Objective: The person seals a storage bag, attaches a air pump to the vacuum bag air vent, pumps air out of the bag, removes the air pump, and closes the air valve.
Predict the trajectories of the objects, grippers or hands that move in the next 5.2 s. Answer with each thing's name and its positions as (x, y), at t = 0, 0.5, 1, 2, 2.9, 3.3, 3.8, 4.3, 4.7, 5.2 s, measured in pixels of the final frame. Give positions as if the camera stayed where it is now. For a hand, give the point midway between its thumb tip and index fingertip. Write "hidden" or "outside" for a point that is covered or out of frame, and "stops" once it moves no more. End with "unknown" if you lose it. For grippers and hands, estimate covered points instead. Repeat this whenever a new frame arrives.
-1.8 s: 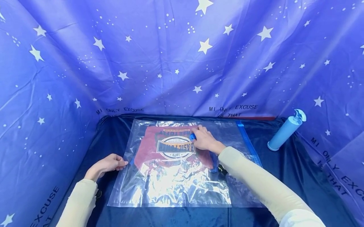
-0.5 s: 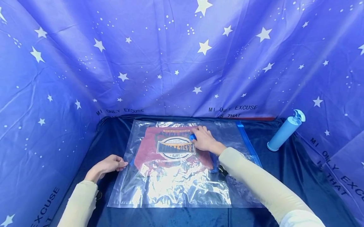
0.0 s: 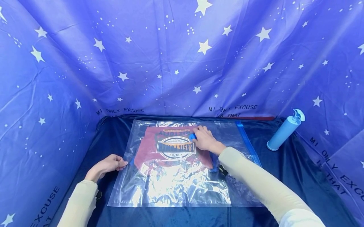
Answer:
small round blue valve cap: (193, 136) (193, 136) (193, 136) (193, 137) (204, 136) (212, 138) (224, 142) (238, 150) (250, 156) (263, 163)
right hand: (197, 137) (196, 137) (196, 137) (198, 138) (208, 136) (215, 138) (226, 143) (240, 150) (252, 156) (266, 164)

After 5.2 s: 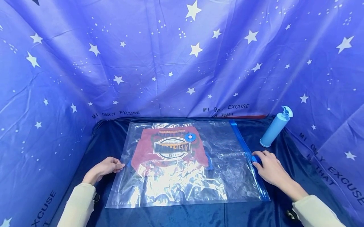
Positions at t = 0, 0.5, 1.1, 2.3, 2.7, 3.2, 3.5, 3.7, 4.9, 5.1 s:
small round blue valve cap: (255, 159) (271, 169) (276, 177) (285, 183) stops
light blue hand air pump: (275, 128) (275, 128) (275, 128) (275, 128) (275, 128) (276, 128) (275, 128) (274, 128) (267, 124) (265, 123)
right hand: (258, 160) (274, 169) (278, 176) (289, 174) (290, 142) (287, 123) (283, 122) (282, 122) (275, 117) (273, 116)

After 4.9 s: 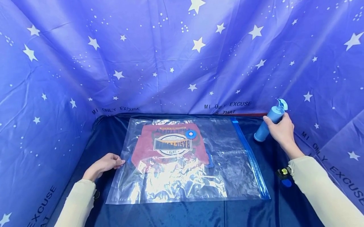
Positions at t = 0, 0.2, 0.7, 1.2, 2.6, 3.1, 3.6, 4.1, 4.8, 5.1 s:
light blue hand air pump: (270, 122) (267, 121) (260, 119) (253, 118) (238, 116) (233, 117) (228, 115) (220, 114) (209, 114) (205, 115)
left hand: (125, 165) (125, 165) (125, 165) (125, 165) (125, 165) (125, 165) (125, 165) (125, 165) (125, 150) (136, 139)
right hand: (278, 116) (275, 114) (267, 111) (260, 111) (244, 108) (238, 109) (232, 108) (223, 107) (212, 108) (208, 108)

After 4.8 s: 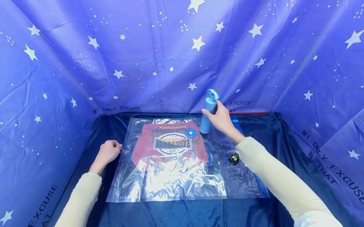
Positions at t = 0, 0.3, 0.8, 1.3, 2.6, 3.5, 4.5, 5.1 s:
light blue hand air pump: (209, 113) (205, 114) (195, 115) (191, 117) stops
left hand: (125, 149) (136, 138) (166, 131) (185, 126) (196, 124) (196, 126) stops
right hand: (212, 107) (208, 107) (198, 108) (192, 110) stops

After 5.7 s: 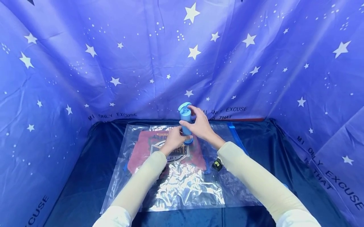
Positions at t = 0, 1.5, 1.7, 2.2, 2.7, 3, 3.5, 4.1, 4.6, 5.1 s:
left hand: (194, 134) (195, 134) (195, 134) (195, 134) (196, 134) (195, 133) (195, 129) (198, 126) (196, 133) (196, 135)
right hand: (189, 113) (189, 113) (190, 112) (189, 112) (190, 113) (191, 114) (192, 114) (191, 106) stops

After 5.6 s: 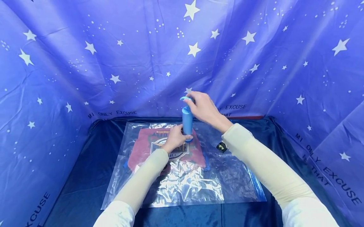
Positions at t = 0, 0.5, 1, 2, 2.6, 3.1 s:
right hand: (189, 99) (192, 59) (191, 104) (191, 105) (194, 65) (192, 103)

